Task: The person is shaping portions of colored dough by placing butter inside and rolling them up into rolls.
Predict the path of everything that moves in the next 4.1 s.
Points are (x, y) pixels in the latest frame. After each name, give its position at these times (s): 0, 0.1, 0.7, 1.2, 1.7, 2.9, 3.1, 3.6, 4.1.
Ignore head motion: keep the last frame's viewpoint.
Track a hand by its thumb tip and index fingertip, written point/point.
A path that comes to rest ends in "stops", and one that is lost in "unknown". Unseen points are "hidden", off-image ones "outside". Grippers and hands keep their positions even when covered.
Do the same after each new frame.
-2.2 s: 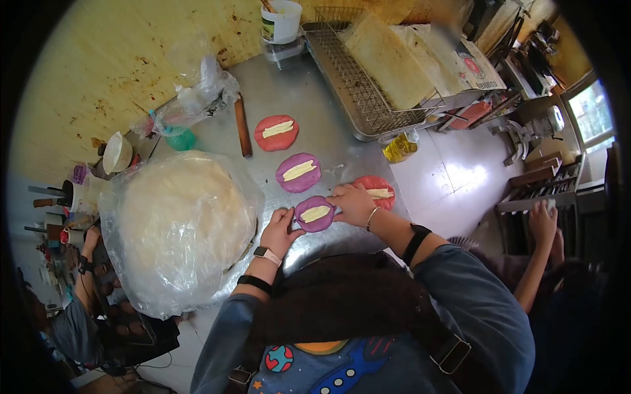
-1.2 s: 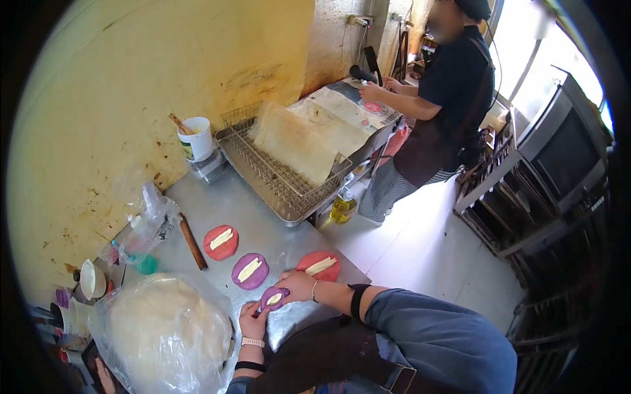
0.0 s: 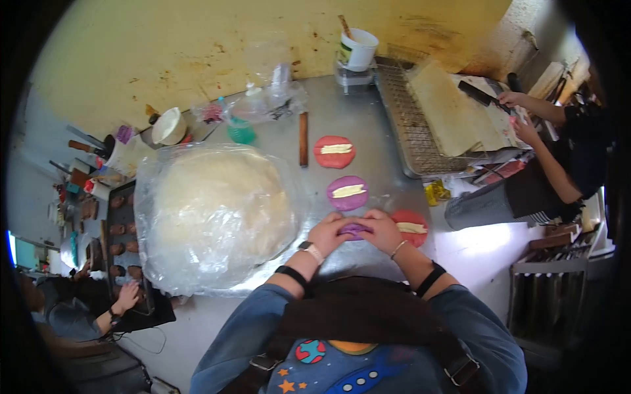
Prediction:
purple dough portion with butter: (353, 230) (356, 232) (354, 232) (364, 231) (366, 231) (354, 234) stops
left hand: (348, 232)/(349, 225) (350, 232)/(351, 226) (352, 234)/(352, 222) (363, 232)/(364, 225) (369, 232)/(368, 227) (349, 232)/(350, 227) (345, 230)/(345, 226) (350, 231)/(349, 227) (344, 233)/(342, 227)
right hand: (358, 231)/(357, 226) (358, 233)/(357, 228) (365, 235)/(365, 229) (371, 235)/(371, 229) (372, 235)/(371, 230) (360, 233)/(360, 227) stops

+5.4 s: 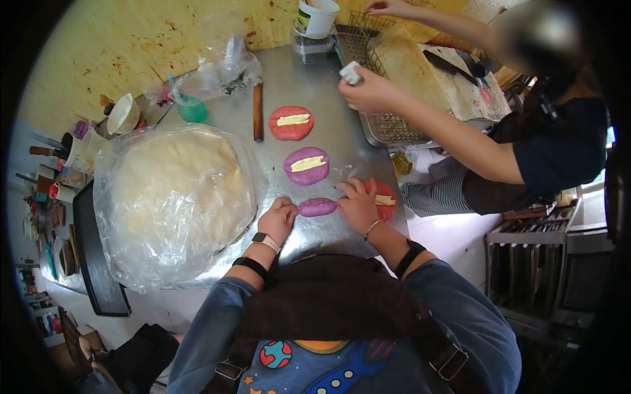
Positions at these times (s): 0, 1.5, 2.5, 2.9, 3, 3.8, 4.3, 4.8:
purple dough portion with butter: (317, 208) (315, 207) (318, 208) (319, 210) (317, 209) (314, 221) (306, 217) (305, 221)
left hand: (296, 214)/(294, 211) (317, 230)/(313, 205) (311, 232)/(313, 210) (303, 201)/(303, 190) (308, 205)/(309, 198) (303, 231)/(305, 209) (296, 229)/(296, 202) (289, 231)/(291, 216)
right hand: (340, 209)/(342, 207) (324, 226)/(319, 205) (329, 233)/(324, 208) (329, 211)/(331, 189) (324, 211)/(323, 194) (325, 232)/(319, 212) (321, 225)/(312, 206) (323, 225)/(317, 212)

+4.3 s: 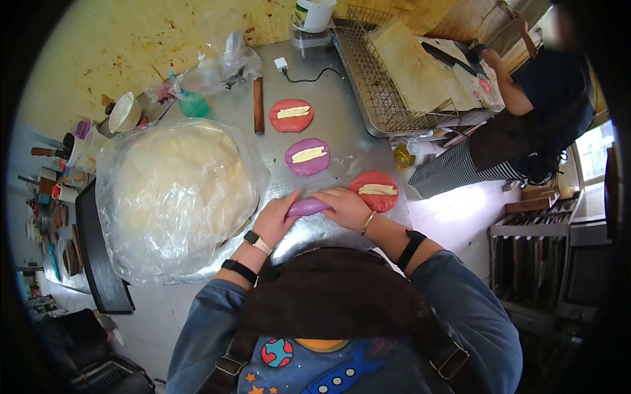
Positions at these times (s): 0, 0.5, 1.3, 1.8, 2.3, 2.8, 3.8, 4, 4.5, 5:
purple dough portion with butter: (308, 207) (307, 212) (308, 211) (307, 211) (319, 209) (319, 206) hidden hidden hidden (289, 215)
left hand: (298, 219)/(297, 192) (291, 221)/(293, 206) (303, 213)/(297, 204) (306, 213)/(298, 203) (312, 211)/(304, 202) (308, 209)/(300, 202) (351, 200)/(355, 182) (352, 194)/(354, 187) (353, 208)/(356, 175) (361, 193)/(359, 188)
right hand: (323, 214)/(314, 196) (325, 215)/(319, 202) (314, 212)/(315, 203) (312, 206)/(317, 197) (323, 213)/(326, 201) (322, 207)/(325, 199) (397, 205)/(396, 185) (397, 198)/(396, 187) (396, 206)/(397, 183) (394, 196)/(394, 189)

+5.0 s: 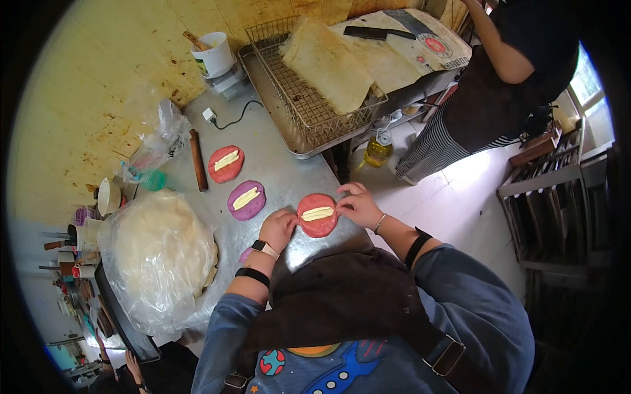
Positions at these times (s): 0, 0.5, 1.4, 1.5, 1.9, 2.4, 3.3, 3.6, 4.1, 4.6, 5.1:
red dough portion with butter: (317, 215) (318, 214) (317, 211) (315, 214) (320, 212) (326, 210) (345, 212) (337, 213) (326, 212) (319, 215) (317, 216)
left hand: (299, 223)/(296, 218) (307, 234)/(300, 204) (312, 223)/(309, 207) (310, 221)/(309, 211) (313, 219)/(310, 203) (326, 216)/(323, 197) (340, 212)/(339, 211) (335, 214)/(334, 210) (323, 214)/(322, 205) (311, 220)/(311, 212) (308, 219)/(309, 211)
right hand: (339, 214)/(337, 206) (333, 227)/(328, 198) (319, 219)/(318, 204) (320, 218)/(320, 208) (330, 215)/(329, 207) (340, 214)/(338, 203) (345, 212)/(345, 208) (341, 214)/(342, 208) (331, 220)/(329, 204) (324, 218)/(320, 209) (326, 213)/(325, 207)

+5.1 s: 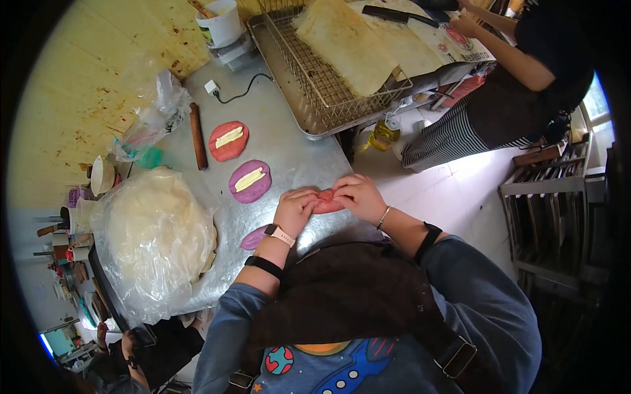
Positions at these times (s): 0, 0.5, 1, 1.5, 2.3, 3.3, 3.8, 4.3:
left hand: (318, 206)/(319, 198) (307, 205)/(306, 199) (303, 209)/(303, 204) (297, 211)/(297, 206) (263, 213)/(245, 188) (233, 200)/(226, 190) (241, 194)/(236, 181) (244, 196)/(230, 173)
right hand: (338, 201)/(337, 194) (352, 200)/(350, 195) (356, 202)/(355, 197) (361, 201)/(361, 197) (353, 191)/(354, 167) (272, 177)/(268, 166) (259, 183)/(253, 171) (256, 180)/(244, 157)

